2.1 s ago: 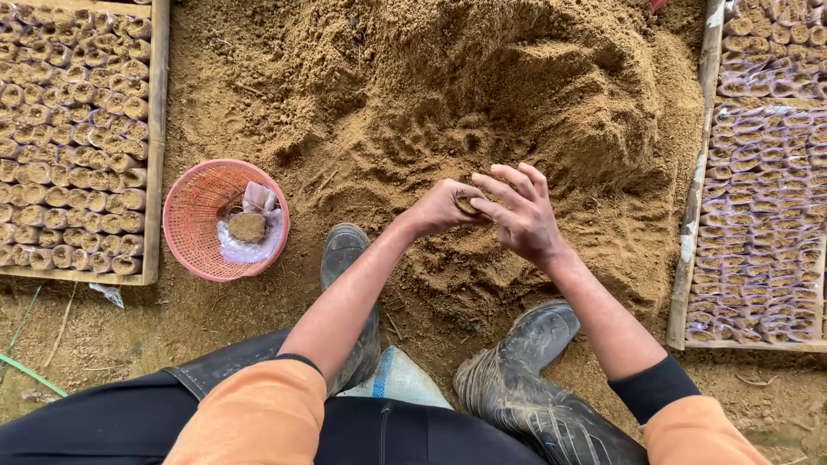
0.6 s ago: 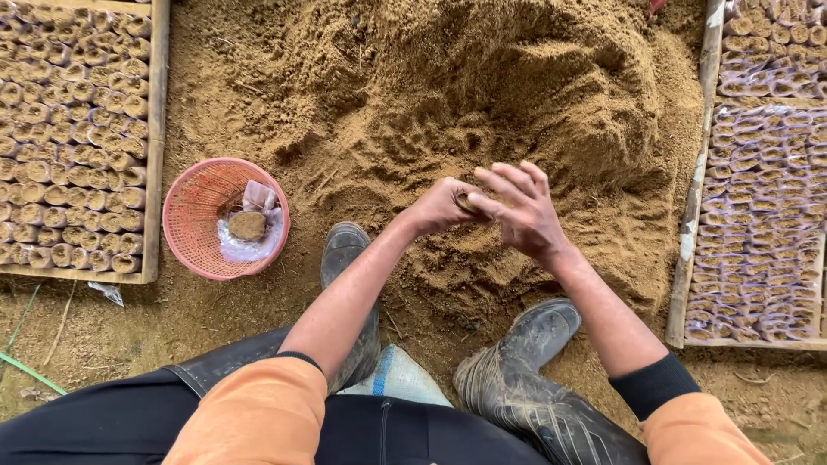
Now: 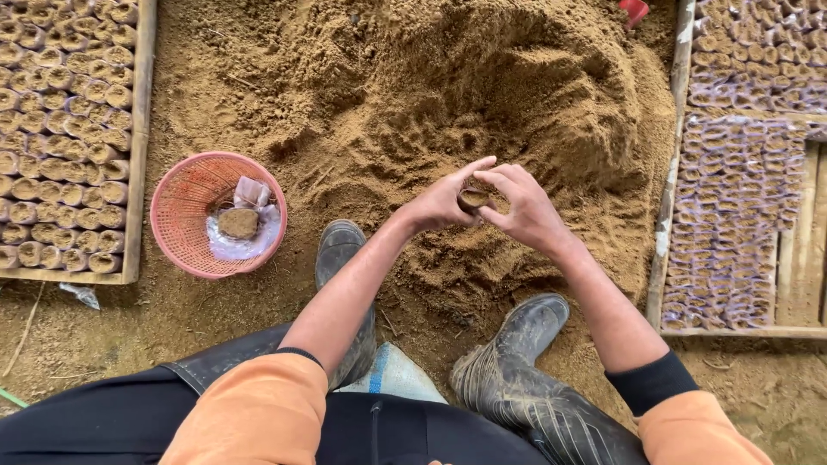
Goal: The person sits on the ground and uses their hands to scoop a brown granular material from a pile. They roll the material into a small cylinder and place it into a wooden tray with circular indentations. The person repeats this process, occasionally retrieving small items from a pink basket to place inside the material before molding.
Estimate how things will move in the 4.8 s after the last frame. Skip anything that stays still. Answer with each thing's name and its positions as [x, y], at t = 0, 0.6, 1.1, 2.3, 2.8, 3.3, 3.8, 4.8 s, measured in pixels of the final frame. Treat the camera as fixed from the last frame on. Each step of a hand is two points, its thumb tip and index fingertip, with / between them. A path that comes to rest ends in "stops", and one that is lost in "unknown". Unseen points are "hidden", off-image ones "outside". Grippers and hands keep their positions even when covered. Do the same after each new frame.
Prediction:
small soil-filled plastic bag: [474, 200] [483, 223] [493, 220] outside outside [816, 225] [821, 224] [799, 214]
left hand: [469, 229]/[493, 162] [478, 242]/[505, 162] [486, 239]/[505, 154] [548, 248]/[571, 204] [542, 241]/[566, 201] [539, 242]/[559, 204] stops
right hand: [483, 206]/[476, 175] [483, 225]/[478, 207] [494, 223]/[492, 207] outside [790, 235]/[792, 229] [778, 242]/[780, 229] [776, 243]/[789, 227] [783, 252]/[816, 230]

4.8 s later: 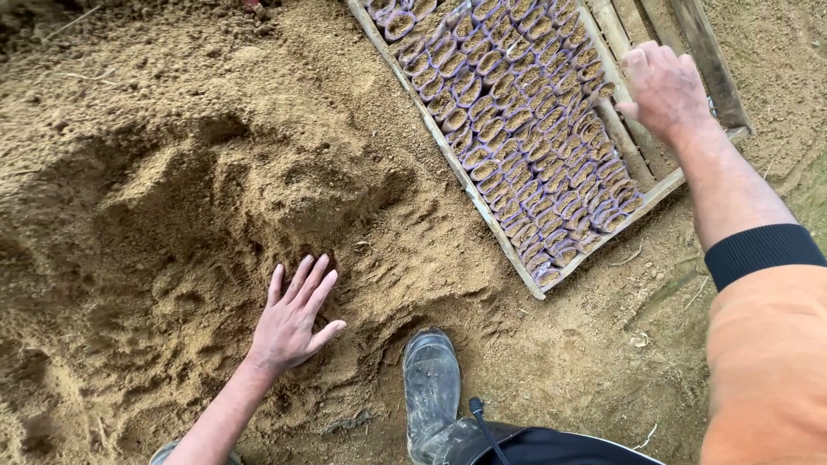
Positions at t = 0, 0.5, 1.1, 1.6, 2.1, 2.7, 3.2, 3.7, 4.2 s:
left hand: [346, 325]/[336, 269] [343, 330]/[329, 280] [243, 312]/[258, 300] [140, 334]/[208, 293] [127, 352]/[205, 300] [45, 402]/[105, 343] outside outside outside
right hand: [616, 103]/[632, 58] [438, 181]/[446, 192] [298, 331]/[243, 293] [258, 388]/[187, 388] [245, 385]/[172, 390] [213, 342]/[212, 295] [256, 310]/[220, 294] [236, 311]/[232, 289] [267, 303]/[245, 288]

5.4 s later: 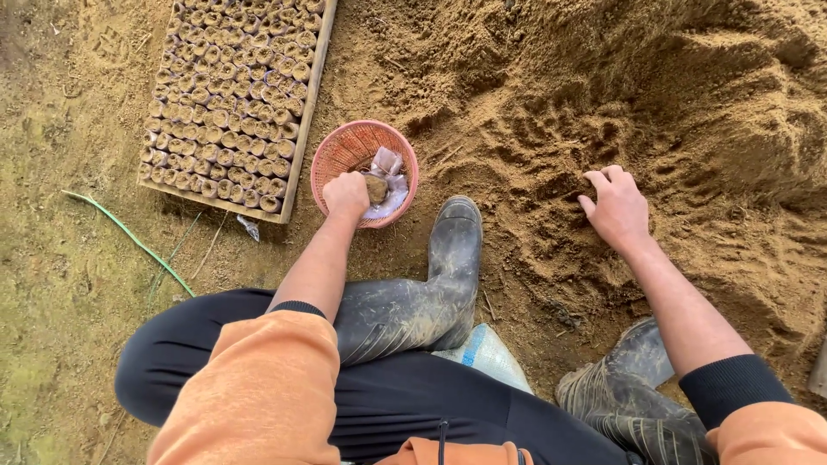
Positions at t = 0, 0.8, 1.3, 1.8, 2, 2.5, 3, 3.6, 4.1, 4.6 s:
left hand: [358, 193]/[359, 198] [350, 194]/[348, 193] [367, 207]/[358, 201] [355, 205]/[353, 207] [354, 196]/[357, 200] [352, 199]/[354, 209] [349, 198]/[345, 201] [353, 189]/[347, 183] [336, 183]/[338, 184] [339, 180]/[340, 184]

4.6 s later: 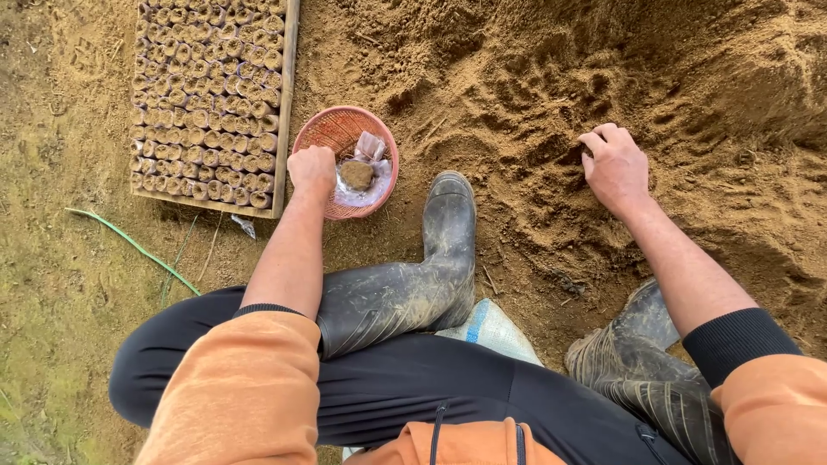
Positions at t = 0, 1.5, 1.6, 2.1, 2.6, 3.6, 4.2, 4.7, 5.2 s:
small clear plastic bag: hidden [668, 81] [662, 93] [636, 95] [655, 67] [642, 90] [636, 91] [642, 85] [630, 89]
left hand: [321, 168]/[324, 172] [668, 97]/[679, 48] [658, 96]/[666, 38] [631, 107]/[639, 48] [642, 88]/[648, 87] [633, 86]/[633, 86] [587, 40]/[608, 57] [620, 41]/[627, 49] [633, 77]/[619, 45]
right hand: [586, 153]/[583, 143] [687, 96]/[685, 90] [693, 95]/[689, 91] [657, 88]/[656, 84] [673, 74]/[673, 75] [637, 100]/[654, 76] [645, 91]/[644, 98] [647, 89]/[647, 91] [637, 95]/[635, 98]

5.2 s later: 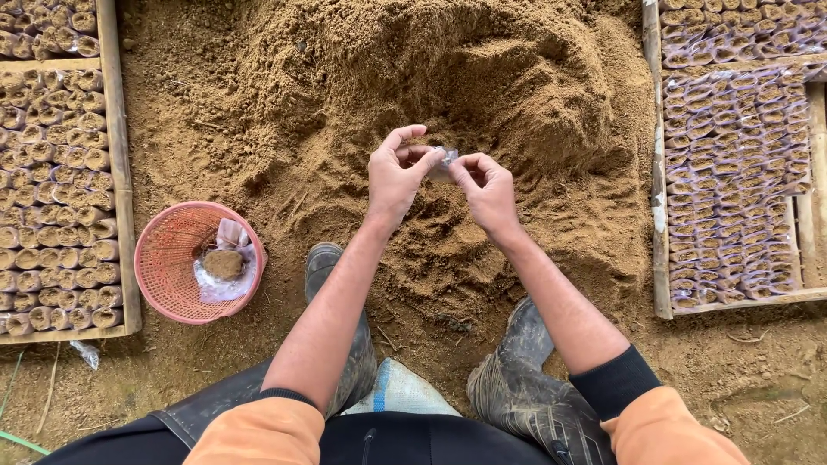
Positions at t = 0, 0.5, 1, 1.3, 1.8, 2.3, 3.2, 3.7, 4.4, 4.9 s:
small clear plastic bag: [445, 160] [446, 161] [439, 167] [419, 156] [399, 145] [438, 169] [449, 218] stops
left hand: [442, 152]/[425, 126] [437, 157]/[424, 132] [449, 169]/[438, 141] [414, 147]/[408, 125] [390, 133]/[385, 110] [437, 177]/[452, 165] [447, 229]/[452, 228] [450, 233]/[441, 237] stops
right hand: [453, 164]/[453, 165] [459, 156]/[452, 157] [432, 173]/[430, 161] [450, 215]/[463, 167] [441, 232]/[454, 190] [463, 223]/[458, 208] [468, 211]/[467, 193] [460, 225]/[430, 200] [473, 254]/[467, 195] [459, 229]/[453, 204]

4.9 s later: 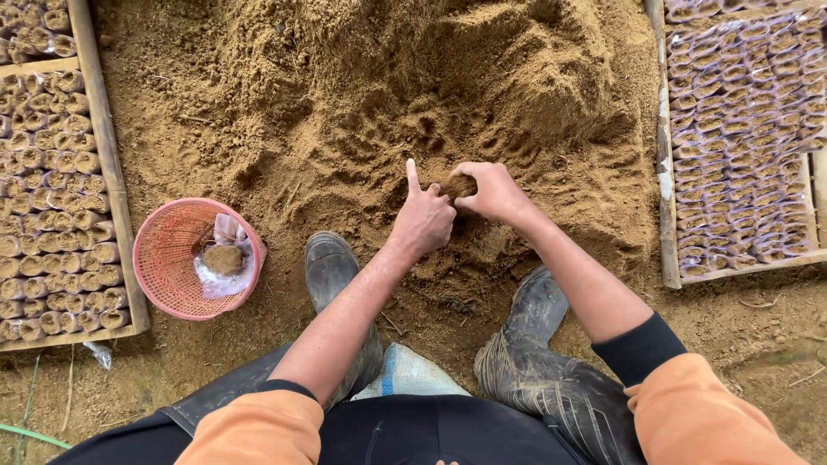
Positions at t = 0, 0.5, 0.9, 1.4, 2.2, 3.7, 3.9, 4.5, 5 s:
left hand: [444, 214]/[441, 215] [442, 211]/[436, 220] [443, 214]/[437, 219] [444, 211]/[436, 217] [442, 211]/[434, 222] [442, 212]/[437, 213] [441, 212]/[431, 220] [435, 215]/[428, 219] [430, 224]/[425, 227]
right hand: [458, 210]/[450, 185] [469, 206]/[434, 168] [457, 215]/[457, 179] [457, 217]/[428, 192] [470, 210]/[462, 187] [463, 232]/[424, 186] [460, 197]/[438, 160] [456, 212]/[450, 188] [475, 192]/[448, 165]

